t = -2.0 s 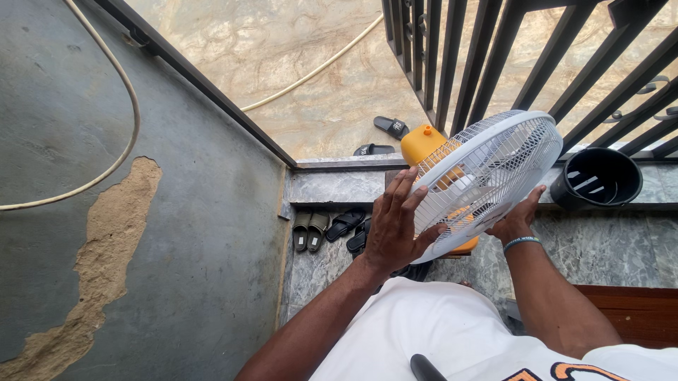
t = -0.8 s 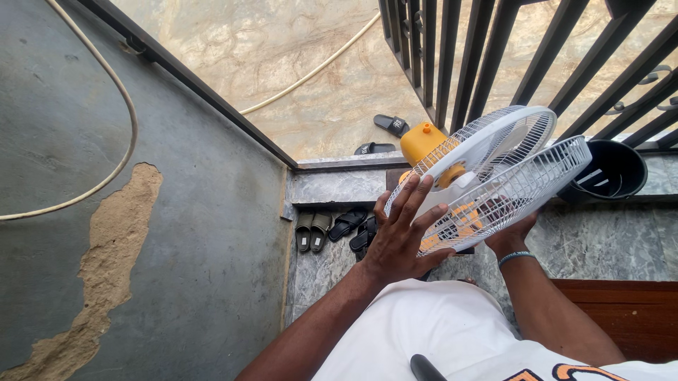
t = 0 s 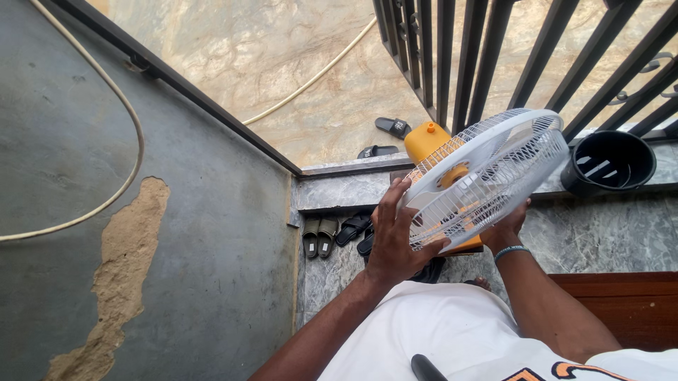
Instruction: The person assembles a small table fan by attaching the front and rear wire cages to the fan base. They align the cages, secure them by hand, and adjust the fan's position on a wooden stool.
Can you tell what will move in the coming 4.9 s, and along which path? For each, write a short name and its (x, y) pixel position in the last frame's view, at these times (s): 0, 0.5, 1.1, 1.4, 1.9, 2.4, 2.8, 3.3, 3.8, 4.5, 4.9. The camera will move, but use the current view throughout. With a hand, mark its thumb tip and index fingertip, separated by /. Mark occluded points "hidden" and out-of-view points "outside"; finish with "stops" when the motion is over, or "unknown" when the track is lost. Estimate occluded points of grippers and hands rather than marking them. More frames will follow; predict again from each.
white front wire fan cage: (489, 187) (478, 179) (483, 179) (495, 179) (495, 182) (494, 164) (492, 171) (481, 171) (488, 172) (485, 167) (480, 171)
left hand: (448, 243)/(422, 203) (445, 222)/(415, 186) (448, 229)/(422, 189) (453, 236)/(432, 193) (445, 227)/(430, 202) (439, 211)/(426, 178) (436, 216)/(421, 186) (436, 223)/(417, 193) (438, 213)/(424, 181) (439, 210)/(440, 156) (439, 212)/(444, 158)
right hand: (522, 197)/(499, 184) (479, 216)/(473, 209) (483, 214)/(468, 208) (494, 210)/(476, 201) (507, 209)/(478, 203) (508, 207)/(487, 197) (511, 210)/(491, 204) (503, 200)/(483, 195) (509, 207)/(488, 203) (503, 198)/(484, 199) (518, 178)/(489, 171)

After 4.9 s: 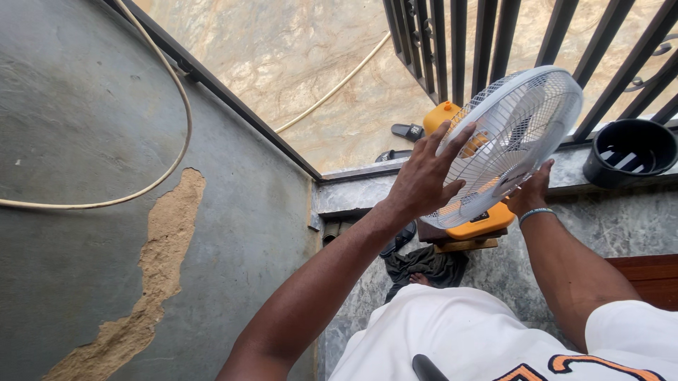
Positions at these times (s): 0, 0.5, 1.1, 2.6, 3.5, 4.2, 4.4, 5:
white front wire fan cage: (505, 148) (503, 147) (502, 141) (510, 142) (521, 144) (527, 151) (531, 147) (527, 142)
orange table fan with white rear cage: (470, 144) (469, 141) (471, 133) (477, 134) (485, 133) (492, 138) (494, 136) (491, 133)
left hand: (463, 186)/(469, 128) (467, 180)/(454, 129) (452, 155)/(439, 141) (444, 159)/(432, 131) (452, 225)/(443, 139) (458, 241)/(439, 165) (462, 236)/(444, 165) (468, 224)/(439, 163)
right hand: (546, 159)/(515, 154) (557, 148)/(516, 145) (558, 144)/(515, 143) (568, 153)/(517, 142) (574, 148)/(530, 137) (582, 147)/(531, 138) (581, 141)/(529, 133) (584, 146)/(535, 134)

